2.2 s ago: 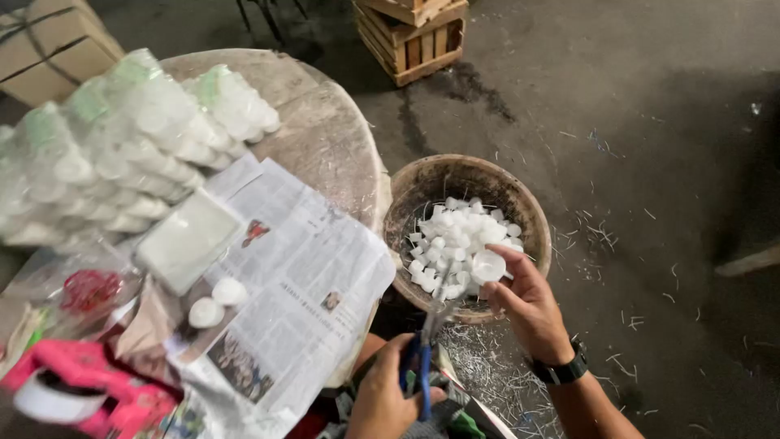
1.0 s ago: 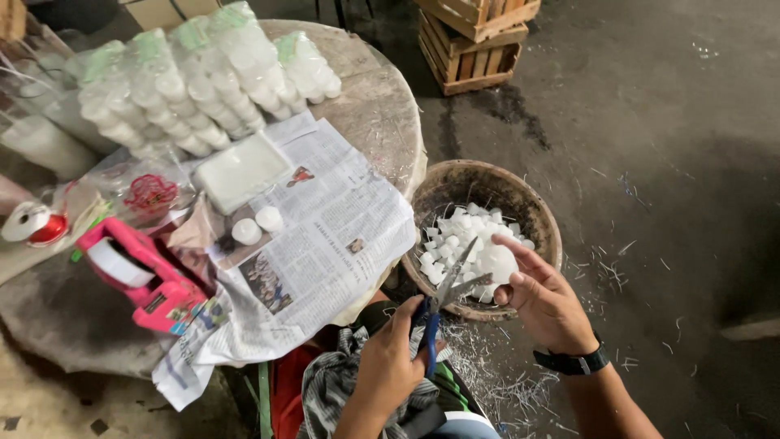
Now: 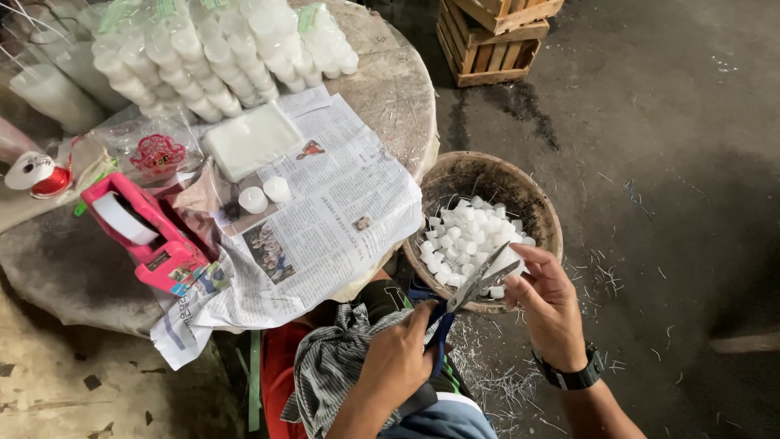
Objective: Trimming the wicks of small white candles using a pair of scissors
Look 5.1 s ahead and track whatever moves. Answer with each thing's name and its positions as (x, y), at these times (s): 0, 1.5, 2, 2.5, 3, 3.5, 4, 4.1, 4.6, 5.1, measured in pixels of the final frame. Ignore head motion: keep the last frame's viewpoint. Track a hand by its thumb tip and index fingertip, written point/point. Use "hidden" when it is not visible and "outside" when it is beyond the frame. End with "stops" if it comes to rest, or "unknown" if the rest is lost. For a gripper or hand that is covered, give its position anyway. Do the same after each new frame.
blue-handled scissors: (450, 307) (468, 308) (404, 185) (364, 167) stops
grey striped cloth: (334, 363) (334, 363) (334, 363) (334, 363) (358, 351) (352, 348) (359, 358) (356, 353) (348, 353) (357, 356)
small white candle: (505, 262) (531, 260) (531, 254) (493, 282) (488, 284) (483, 286) (477, 287) (480, 287) (481, 290) (449, 295)
left hand: (429, 347)/(431, 301) (467, 340)/(458, 310) (387, 229)/(384, 210) (433, 350)/(432, 300) (447, 313)/(456, 289) (445, 312)/(466, 294) (470, 347)/(479, 327) (453, 325)/(457, 295) (430, 306)/(434, 286) (430, 298)/(441, 283)
right hand: (512, 279)/(514, 252) (522, 265)/(530, 262) (532, 269)/(556, 242) (502, 295)/(503, 267) (471, 320)/(466, 308) (490, 313)/(467, 309) (487, 293)/(487, 281) (491, 293)/(492, 277) (492, 298)/(489, 286) (449, 313)/(452, 284)

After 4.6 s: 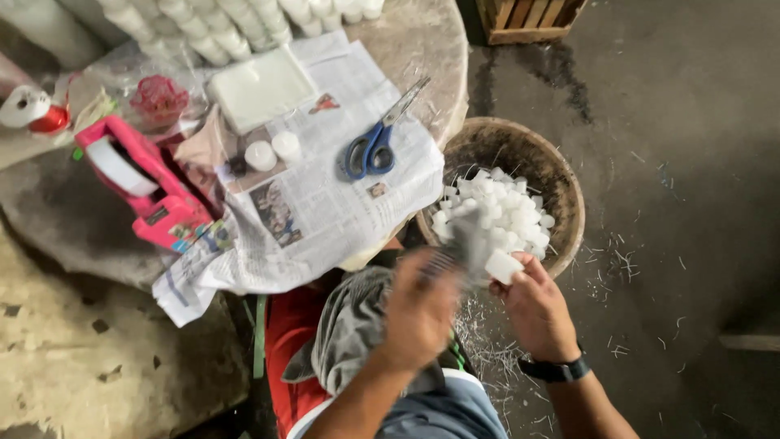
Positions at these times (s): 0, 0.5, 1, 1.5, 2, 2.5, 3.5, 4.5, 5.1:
blue-handled scissors: (381, 127) (381, 127) (381, 127) (381, 127) (381, 127) (381, 127) (449, 148) (478, 294) (479, 298)
small white candle: (503, 266) (469, 268) (361, 190) (285, 175) stops
small white candle: hidden hidden hidden hidden hidden hidden (525, 218) (555, 266) (556, 262)
left hand: (455, 282)/(462, 261) (451, 271)/(463, 255) (451, 338)/(451, 337) (440, 338)/(443, 306) (384, 147)/(377, 123) (400, 164)/(382, 151) (420, 176)/(431, 136) (457, 327)/(465, 268) (451, 321)/(469, 280)
right hand: (518, 276)/(515, 264) (470, 288)/(476, 257) (353, 208)/(346, 168) (323, 154)/(331, 125) (512, 203)/(518, 199) (499, 183)/(501, 169) (530, 225)/(526, 207) (580, 269)/(558, 248) (568, 271)/(556, 248)

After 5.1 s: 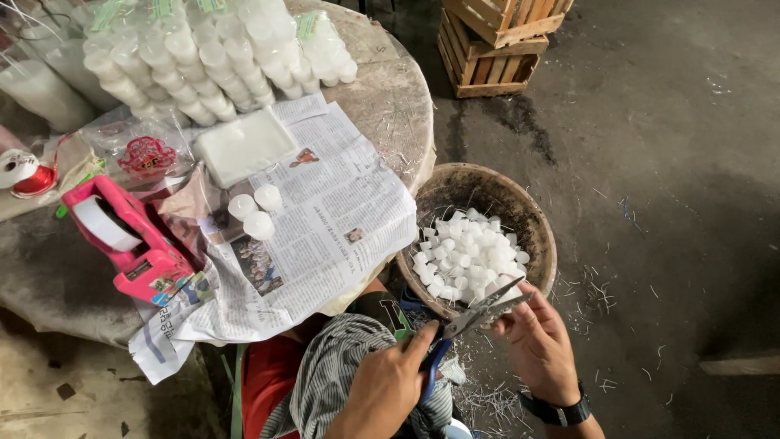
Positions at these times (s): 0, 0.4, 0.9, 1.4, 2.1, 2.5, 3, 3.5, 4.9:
blue-handled scissors: (445, 338) (452, 338) (452, 339) (458, 337) (460, 338) (464, 340) (449, 334) (462, 323) (396, 231)
small white candle: (508, 299) (508, 289) (527, 287) (513, 294) (524, 290) (527, 290) (536, 279) (503, 303) (451, 277)
left hand: (418, 363)/(433, 321) (427, 369)/(438, 328) (446, 368)/(440, 342) (442, 370)/(444, 327) (455, 374)/(450, 336) (457, 373)/(453, 342) (441, 359)/(438, 340) (469, 363)/(455, 322) (377, 263)/(378, 232)
right hand: (519, 307)/(508, 286) (516, 308)/(519, 278) (524, 301)/(538, 268) (520, 311)/(521, 276) (518, 311)/(534, 284) (521, 306)/(541, 290) (538, 295)/(552, 272) (511, 316)/(515, 293) (466, 298)/(474, 263)

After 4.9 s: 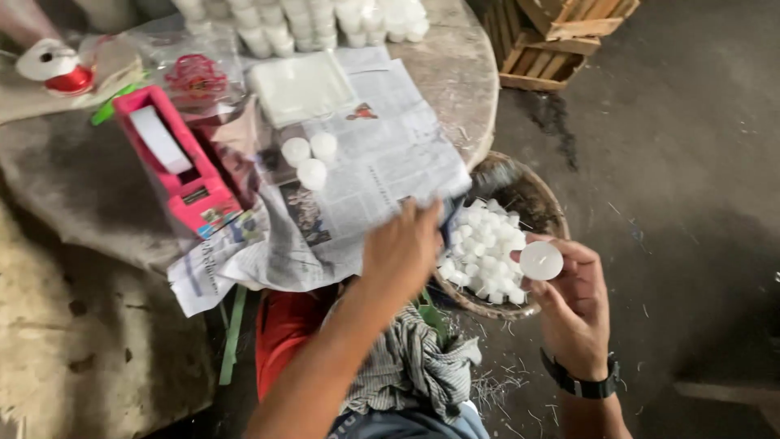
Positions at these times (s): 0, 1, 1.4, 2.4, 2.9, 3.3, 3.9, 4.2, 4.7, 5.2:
blue-handled scissors: (453, 205) (411, 147) (411, 147) (411, 147) (411, 147) (411, 147) (411, 147) (411, 147) (423, 134) (456, 191)
grey striped cloth: (408, 366) (378, 340) (375, 336) (371, 339) (367, 337) (367, 345) stops
small white candle: (540, 260) (511, 301) (504, 311) (484, 277) (369, 180) (340, 158) (330, 168) stops
left hand: (432, 234)/(438, 203) (485, 296)/(493, 277) (481, 323)/(481, 302) (451, 303)/(459, 287) (464, 364)/(463, 338) (461, 349)/(463, 321) (454, 166)/(443, 148) (441, 158)/(425, 141) (420, 153)/(419, 130) (500, 290)/(514, 270)
right hand: (540, 284)/(552, 250) (500, 332)/(505, 301) (518, 327)/(511, 304) (479, 292)/(487, 261) (360, 191)/(362, 166) (341, 169)/(337, 139) (542, 265)/(543, 267) (492, 252)/(497, 246) (478, 243)/(487, 241) (523, 298)/(511, 290)

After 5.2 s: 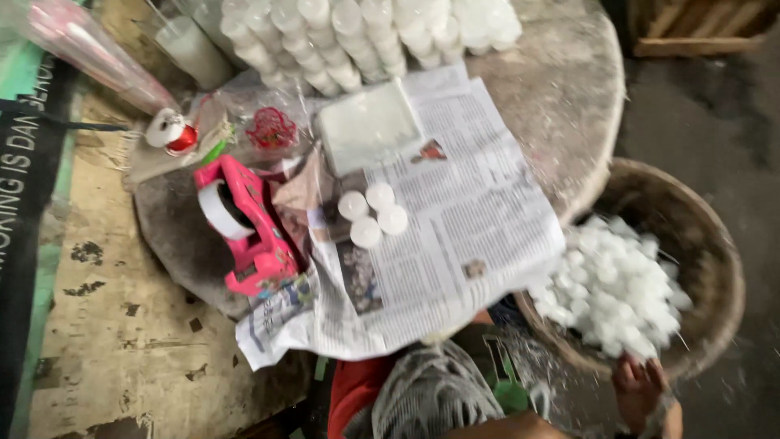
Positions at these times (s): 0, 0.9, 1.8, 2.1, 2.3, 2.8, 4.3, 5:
blue-handled scissors: (536, 263) outside (583, 429) (549, 405) (559, 332) (527, 199) stops
grey striped cloth: (433, 390) (433, 390) (433, 390) (433, 390) (433, 390) (433, 390) (447, 389) (448, 392)
small white candle: hidden outside outside outside outside (653, 425) hidden hidden
left hand: outside/(604, 414) outside/(619, 436) outside outside/(539, 416) (525, 386)/(532, 356) outside (534, 383)/(557, 388) (583, 438)/(590, 423)
right hand: (650, 362)/(632, 349) outside outside outside outside outside/(672, 413) outside/(519, 434) (645, 425)/(596, 348)

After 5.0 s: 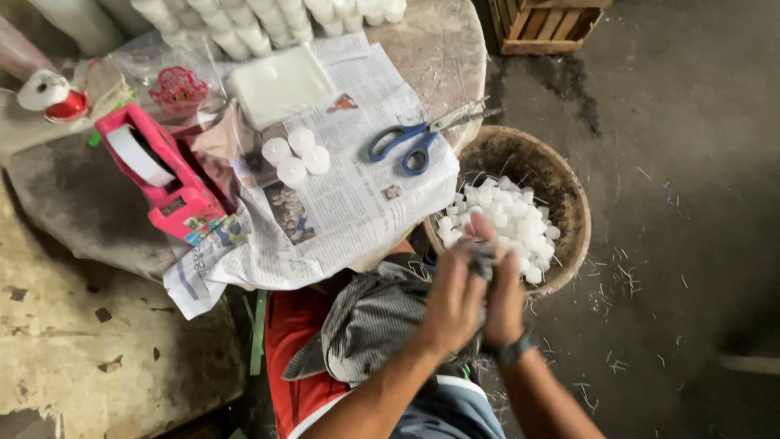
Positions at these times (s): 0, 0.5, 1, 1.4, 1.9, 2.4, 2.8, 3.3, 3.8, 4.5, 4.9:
blue-handled scissors: (427, 129) (427, 129) (427, 129) (427, 129) (427, 129) (427, 129) (427, 129) (435, 117) (420, 124) (464, 275) (484, 284)
grey striped cloth: (384, 320) (380, 319) (383, 314) (376, 316) (376, 326) (368, 321) (404, 303) stops
small white candle: hidden hidden hidden (481, 252) (312, 201) (304, 190) stops
small white candle: hidden hidden hidden hidden hidden hidden hidden (454, 235) (458, 226) (542, 241) (531, 274)
left hand: (482, 283)/(484, 268) (450, 266)/(460, 250) (446, 276)/(451, 266) (442, 301)/(434, 296) (443, 314)/(435, 308) (431, 302)/(435, 279) (416, 166)/(400, 127) (414, 141)/(413, 111) (433, 161)/(432, 136) (465, 313)/(454, 268) (485, 328)/(477, 281)
right hand: (516, 249)/(483, 216) (491, 270)/(476, 264) (477, 289)/(482, 254) (466, 270)/(487, 223) (311, 214)/(306, 199) (357, 184)/(364, 161) (552, 214)/(547, 210) (454, 242)/(459, 231) (457, 228)/(465, 230) (556, 249)/(540, 231) (543, 280)/(530, 268)

